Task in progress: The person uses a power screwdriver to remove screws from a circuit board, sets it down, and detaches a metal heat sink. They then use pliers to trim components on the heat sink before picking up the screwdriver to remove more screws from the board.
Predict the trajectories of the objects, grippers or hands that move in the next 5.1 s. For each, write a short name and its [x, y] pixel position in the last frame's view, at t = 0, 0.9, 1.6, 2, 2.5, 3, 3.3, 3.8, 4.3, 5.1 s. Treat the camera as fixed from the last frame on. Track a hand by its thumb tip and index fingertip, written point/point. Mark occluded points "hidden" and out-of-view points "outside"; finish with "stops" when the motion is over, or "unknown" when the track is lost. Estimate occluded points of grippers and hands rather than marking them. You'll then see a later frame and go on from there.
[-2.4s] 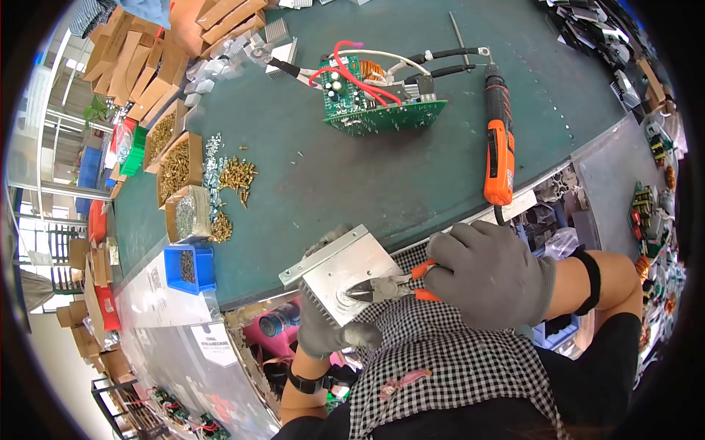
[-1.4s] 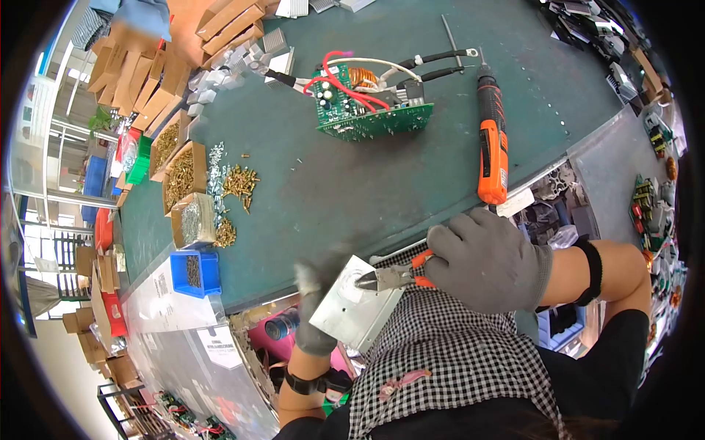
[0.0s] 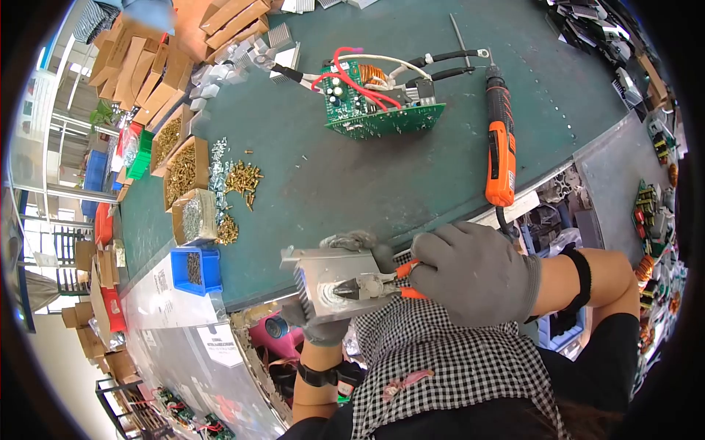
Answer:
aluminum heat sink with white paste: [334, 283] [367, 256] [343, 289] [360, 288] [354, 259] [344, 293] [323, 279] [326, 273] [333, 280] [336, 303]
orange-handled cutting pliers: [381, 285] [410, 236] [385, 298] [386, 270] [399, 240] [399, 295] [417, 264] [407, 268] [399, 279] [404, 293]
left hand: [279, 306]/[346, 240] [348, 328]/[302, 259] [361, 278]/[383, 268] [308, 256]/[351, 235] [379, 326]/[299, 236] [311, 242]/[362, 258] [310, 253]/[344, 257] [365, 281]/[360, 264] [327, 267]/[345, 251] [264, 294]/[320, 253]
right hand: [436, 291]/[427, 275] [454, 248]/[444, 233] [439, 303]/[431, 288] [441, 278]/[431, 265] [447, 266]/[434, 245] [444, 292]/[434, 278] [472, 281]/[441, 265] [458, 284]/[432, 266] [451, 292]/[428, 274] [451, 306]/[434, 290]

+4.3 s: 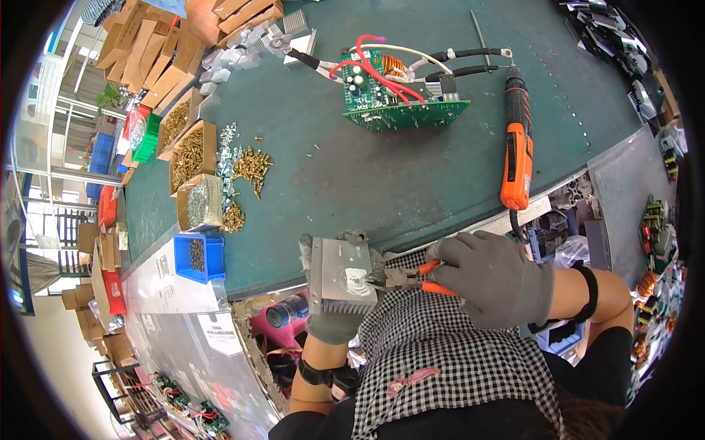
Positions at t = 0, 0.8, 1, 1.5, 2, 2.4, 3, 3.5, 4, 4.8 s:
aluminum heat sink with white paste: [342, 276] [345, 301] [349, 304] [373, 250] [383, 229] [360, 245] [369, 265] [369, 242] [365, 220] [368, 249]
orange-handled cutting pliers: [410, 278] [414, 292] [412, 304] [421, 257] [428, 217] [413, 256] [405, 242] [423, 240] [426, 236] [395, 231]
left hand: [337, 262]/[356, 246] [272, 290]/[331, 248] [285, 261]/[348, 254] [371, 281]/[340, 214] [387, 257]/[349, 209] [383, 250]/[369, 210] [336, 224]/[392, 224] [351, 238]/[346, 204] [382, 239]/[365, 208] [387, 274]/[321, 205]
right hand: [462, 295]/[439, 275] [461, 309]/[445, 292] [451, 311]/[445, 298] [465, 279]/[447, 260] [467, 257]/[451, 233] [464, 274]/[446, 252] [463, 259]/[441, 239] [459, 272]/[442, 244] [456, 273]/[441, 244] [445, 268]/[425, 239]

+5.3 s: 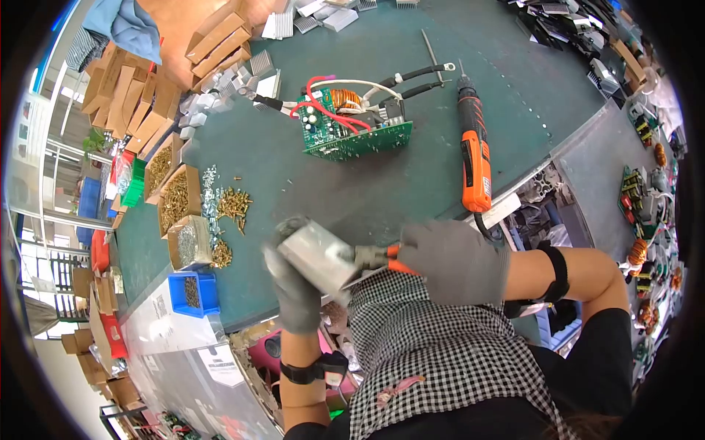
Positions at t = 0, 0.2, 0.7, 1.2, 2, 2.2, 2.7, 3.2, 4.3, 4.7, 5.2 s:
aluminum heat sink with white paste: [319, 258] [320, 291] [336, 235] [282, 243] [313, 264] [310, 260] [317, 262] [319, 265] [315, 266] [316, 265] [318, 274]
orange-handled cutting pliers: [383, 257] [353, 298] [382, 235] [344, 235] [375, 247] [378, 262] [364, 273] [365, 272] [363, 267] [360, 264] [358, 270]
left hand: [280, 235]/[310, 222] [323, 254]/[342, 260] [351, 244]/[278, 215] [304, 244]/[248, 203] [262, 255]/[310, 233] [254, 259]/[304, 232] [233, 269]/[294, 233] [231, 279]/[279, 234] [228, 255]/[296, 225] [255, 291]/[253, 232] [292, 313]/[239, 254]
right hand: [418, 278]/[403, 259] [408, 298]/[393, 283] [404, 265]/[393, 263] [379, 261]/[368, 245] [430, 249]/[404, 240] [442, 273]/[408, 258] [432, 282]/[400, 270] [430, 287]/[400, 270] [417, 271]/[396, 256] [427, 284]/[388, 263] [426, 298]/[384, 269]

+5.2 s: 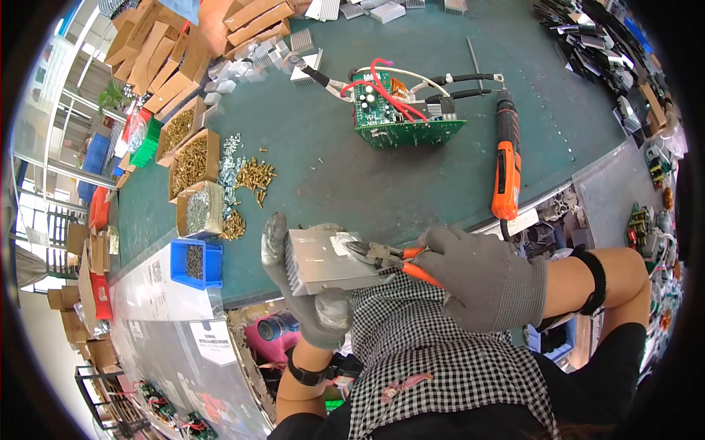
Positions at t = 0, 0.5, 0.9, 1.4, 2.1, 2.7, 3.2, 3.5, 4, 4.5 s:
aluminum heat sink with white paste: [331, 261] [327, 274] [364, 309] [320, 258] [157, 226] [132, 247] stops
orange-handled cutting pliers: [393, 257] [390, 265] [403, 313] [419, 247] [408, 269] [443, 251] hidden hidden hidden hidden
left hand: [336, 293]/[271, 224] [362, 303]/[271, 246] [364, 270]/[393, 282] [316, 260]/[347, 241] [210, 246]/[245, 224] [315, 246]/[337, 229] [335, 226]/[346, 209] [350, 222]/[353, 208] [352, 214]/[357, 201] [364, 170]/[335, 134]
right hand: [456, 293]/[420, 260] [453, 301]/[420, 270] [443, 290]/[441, 278] [463, 253]/[448, 241] [448, 277]/[435, 265] [474, 283]/[449, 266] [518, 308]/[518, 288] [529, 279]/[526, 281] [527, 274]/[519, 278] [492, 191]/[514, 137]

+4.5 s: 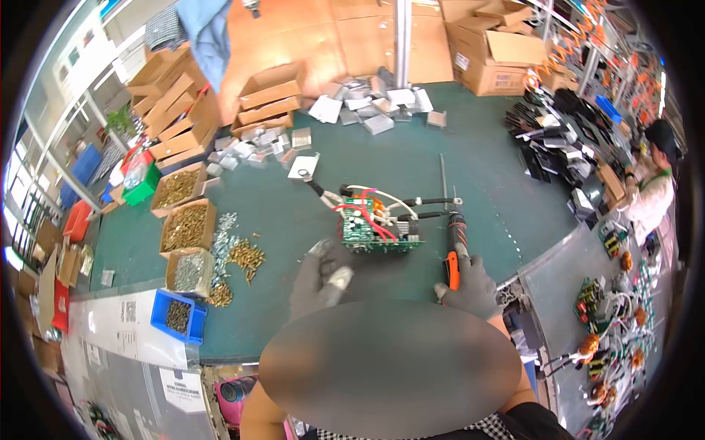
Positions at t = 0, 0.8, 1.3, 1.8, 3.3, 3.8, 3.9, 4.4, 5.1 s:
green circuit board with coil and cables: [376, 223] [380, 247] [357, 264] [360, 276] [350, 261] stops
orange and black power screwdriver: [457, 253] [459, 308] [456, 309] [457, 312] [455, 304] [455, 305] [455, 307] [455, 305] [490, 295]
aluminum heat sink with flange: [303, 167] [303, 167] [303, 167] [303, 167] [303, 167] [298, 180] [295, 185] [292, 226] [292, 226]
left hand: [346, 272]/[327, 242] [371, 281]/[355, 229] [361, 307]/[348, 272] [368, 331]/[366, 312] [277, 212]/[280, 202] [295, 176]/[299, 164] [293, 188]/[287, 176] [305, 283]/[302, 257] [313, 239]/[333, 244]
right hand: [443, 290]/[465, 247] [479, 328]/[451, 326] [470, 329]/[446, 325] [463, 331]/[444, 325] [476, 319]/[446, 320] [478, 319]/[451, 326] [477, 318]/[449, 323] [483, 312]/[461, 322] [532, 339]/[504, 282]

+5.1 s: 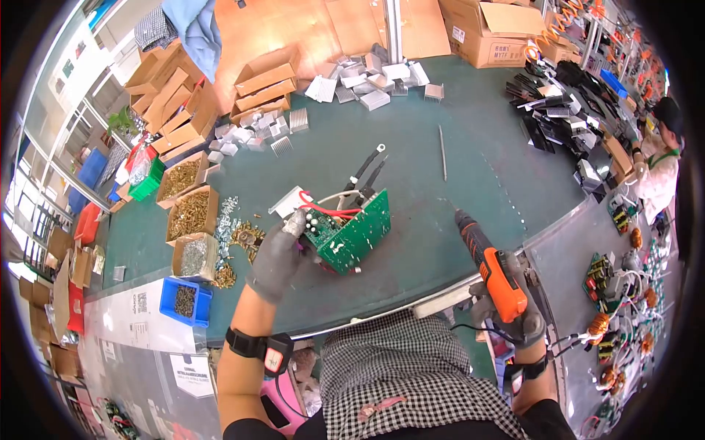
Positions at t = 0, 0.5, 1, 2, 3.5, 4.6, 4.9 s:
green circuit board with coil and cables: [343, 229] [329, 237] stops
orange and black power screwdriver: [491, 267] [479, 259] [440, 252] [515, 242] [547, 307] [462, 315] [401, 277]
left hand: [303, 212]/[326, 217] [417, 309]/[404, 275] [451, 285]/[431, 217] [286, 264]/[283, 256] [359, 299]/[373, 308] [382, 274]/[418, 266] [379, 251]/[380, 230]
right hand: [534, 315]/[505, 253] [515, 276]/[490, 251] [431, 273]/[449, 213] [489, 267]/[533, 169] [523, 330]/[557, 215] [487, 324]/[484, 292] [449, 303]/[420, 305]

